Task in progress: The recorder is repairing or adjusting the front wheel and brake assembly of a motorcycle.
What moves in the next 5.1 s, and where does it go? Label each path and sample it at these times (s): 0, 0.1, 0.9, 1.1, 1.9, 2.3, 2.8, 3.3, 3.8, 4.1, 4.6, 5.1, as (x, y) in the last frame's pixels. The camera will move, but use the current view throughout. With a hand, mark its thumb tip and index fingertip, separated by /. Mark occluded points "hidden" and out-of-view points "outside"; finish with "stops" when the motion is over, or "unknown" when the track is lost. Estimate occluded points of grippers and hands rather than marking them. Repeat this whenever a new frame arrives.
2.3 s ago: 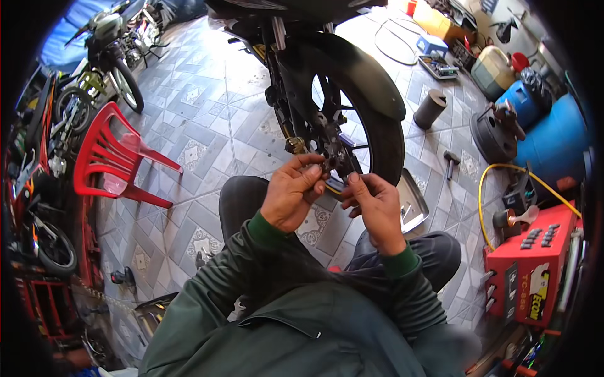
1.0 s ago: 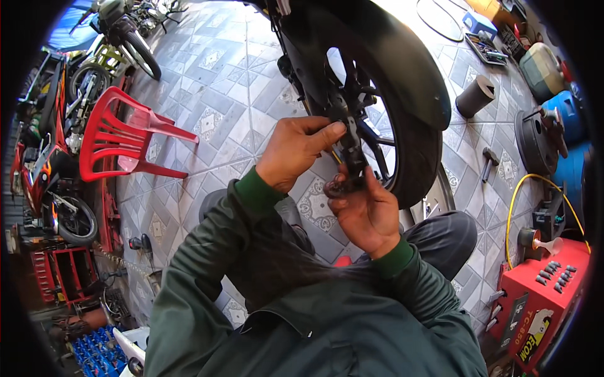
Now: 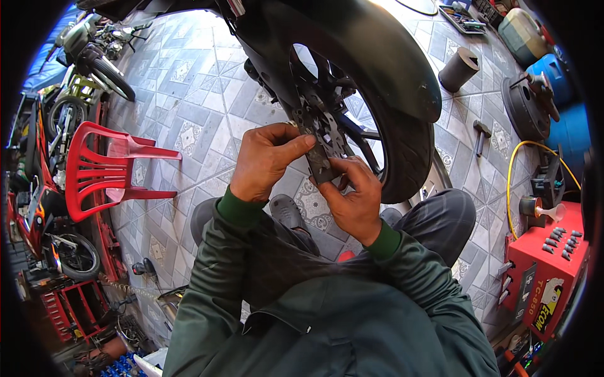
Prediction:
black metal brake bracket: (320, 160) (319, 159) (321, 160) (321, 160) (320, 155) (324, 153) (322, 150) (330, 153) (321, 139) (306, 127) (296, 107) (291, 98)
left hand: (311, 139)/(308, 140) (310, 137)/(308, 139) (307, 130)/(311, 144) (306, 128)/(311, 146) (270, 102)/(291, 126) (283, 113)/(292, 130) (279, 113)/(287, 123) (305, 139)/(312, 144) (306, 160)/(301, 144) (298, 141)/(292, 127) (288, 122)/(281, 109) (286, 115)/(276, 103)
right hand: (322, 181)/(330, 165) (321, 182)/(329, 166) (345, 161)/(316, 162) (343, 162)/(316, 163) (348, 160)/(319, 164) (350, 154)/(320, 158) (347, 157)/(330, 142) (329, 173)/(341, 157) (334, 148)/(338, 135) (319, 133)/(323, 120) (312, 113)/(308, 101) (304, 96)/(300, 84)

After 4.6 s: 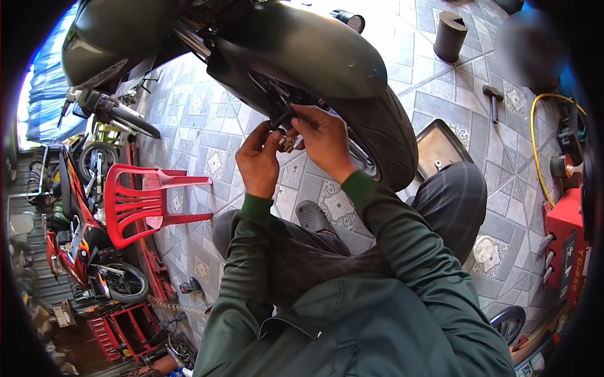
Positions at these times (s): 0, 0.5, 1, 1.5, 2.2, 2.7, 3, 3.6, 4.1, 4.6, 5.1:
black metal brake bracket: (281, 119) (272, 113) (300, 119) (310, 125) (312, 118) (290, 110) (279, 98) (276, 103) hidden hidden hidden
left hand: (277, 134)/(271, 124) (271, 129)/(262, 120) (292, 134)/(286, 123) (303, 147)/(292, 130) (286, 152)/(295, 113) (248, 118)/(255, 111) (237, 106)/(261, 100) (235, 109)/(253, 102) stops
right hand: (296, 121)/(291, 111) (281, 109)/(276, 98) (309, 111)/(306, 103) (326, 116)/(310, 110) (325, 123)/(323, 110) (306, 111)/(302, 103) (286, 100)/(284, 97) (286, 105)/(283, 101) (286, 114)/(283, 107) (288, 112)/(285, 109) (279, 111)/(271, 108)

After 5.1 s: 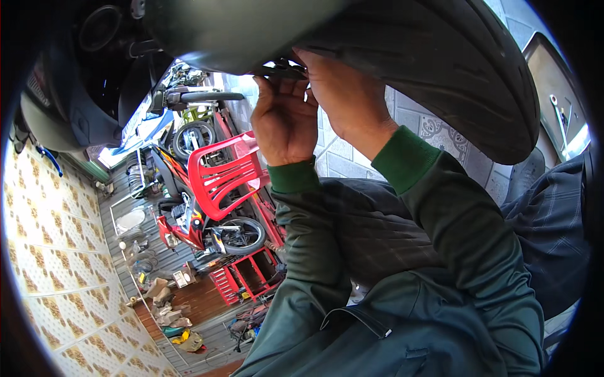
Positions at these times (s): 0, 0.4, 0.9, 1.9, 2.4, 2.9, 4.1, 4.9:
left hand: (254, 78)/(274, 60) (254, 80)/(278, 63) (272, 75)/(289, 64) (267, 83)/(288, 70) (240, 61)/(250, 48) (262, 25)/(271, 18) (263, 16)/(272, 7) (244, 56)/(252, 42)
right hand: (302, 61)/(293, 60) (267, 55)/(264, 54) (265, 22)/(267, 21) (268, 52)/(268, 50) (254, 20)/(246, 35) outside (292, 17)/(307, 16) unknown

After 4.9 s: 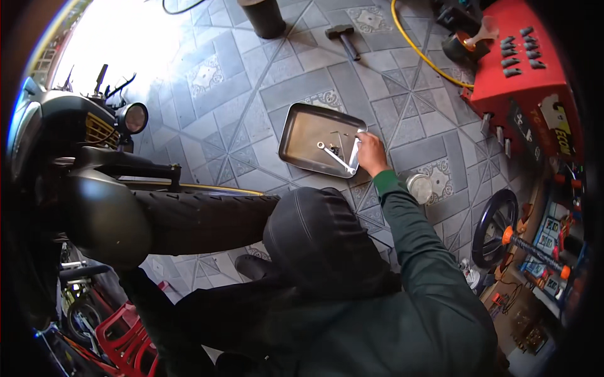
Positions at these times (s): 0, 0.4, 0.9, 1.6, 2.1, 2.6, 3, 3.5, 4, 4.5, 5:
shallow metal parts tray: (322, 139) (314, 138) (290, 165) (245, 212) stops
left hand: (103, 236)/(105, 222) (117, 259)/(118, 243) (96, 224)/(99, 213) (101, 221)/(105, 208) (99, 210)/(103, 197) (94, 204)/(106, 190) (94, 201)/(109, 187) (101, 200)/(110, 187) (98, 222)/(101, 206) (92, 230)/(96, 217) (87, 231)/(93, 216)
right hand: (358, 145)/(357, 138) (349, 136)/(348, 131) (348, 164)/(345, 158) (331, 153)/(330, 151) (382, 109)/(385, 106) (156, 232)/(158, 224) (130, 188)/(128, 177) (125, 194)/(118, 187) (118, 222)/(111, 218) (106, 212)/(105, 214) (119, 229)/(119, 230)

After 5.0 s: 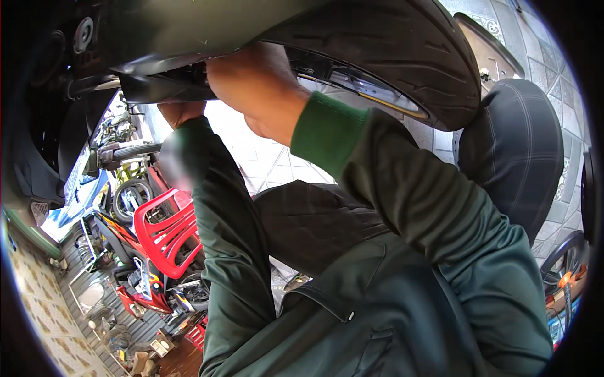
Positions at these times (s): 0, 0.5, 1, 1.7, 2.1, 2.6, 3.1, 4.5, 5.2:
left hand: (150, 82)/(163, 62) (149, 84)/(164, 64) (158, 79)/(167, 62) (163, 75)/(170, 57) (165, 74)/(175, 56) (163, 73)/(172, 54) (165, 75)/(174, 57) (159, 82)/(166, 62) unknown
right hand: (205, 59)/(203, 63) (202, 68)/(209, 72) (223, 72)/(211, 69) (222, 59)/(213, 56) (227, 72)/(225, 68) (210, 59)/(208, 48) (202, 82)/(202, 67) (201, 80)/(203, 71) (223, 86)/(220, 80)

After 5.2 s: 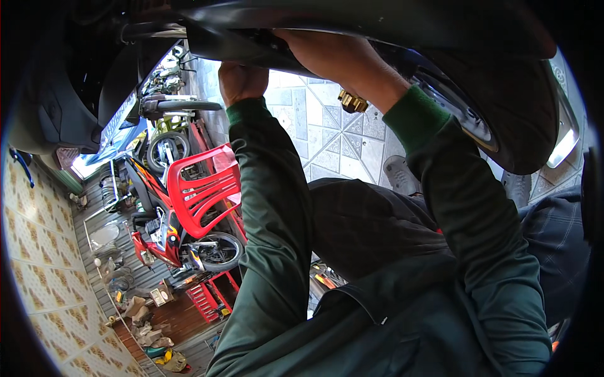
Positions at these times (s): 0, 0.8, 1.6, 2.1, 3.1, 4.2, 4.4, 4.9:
right hand: (299, 62)/(296, 54) (282, 50)/(273, 47) (324, 33)/(303, 16) outside outside outside outside outside

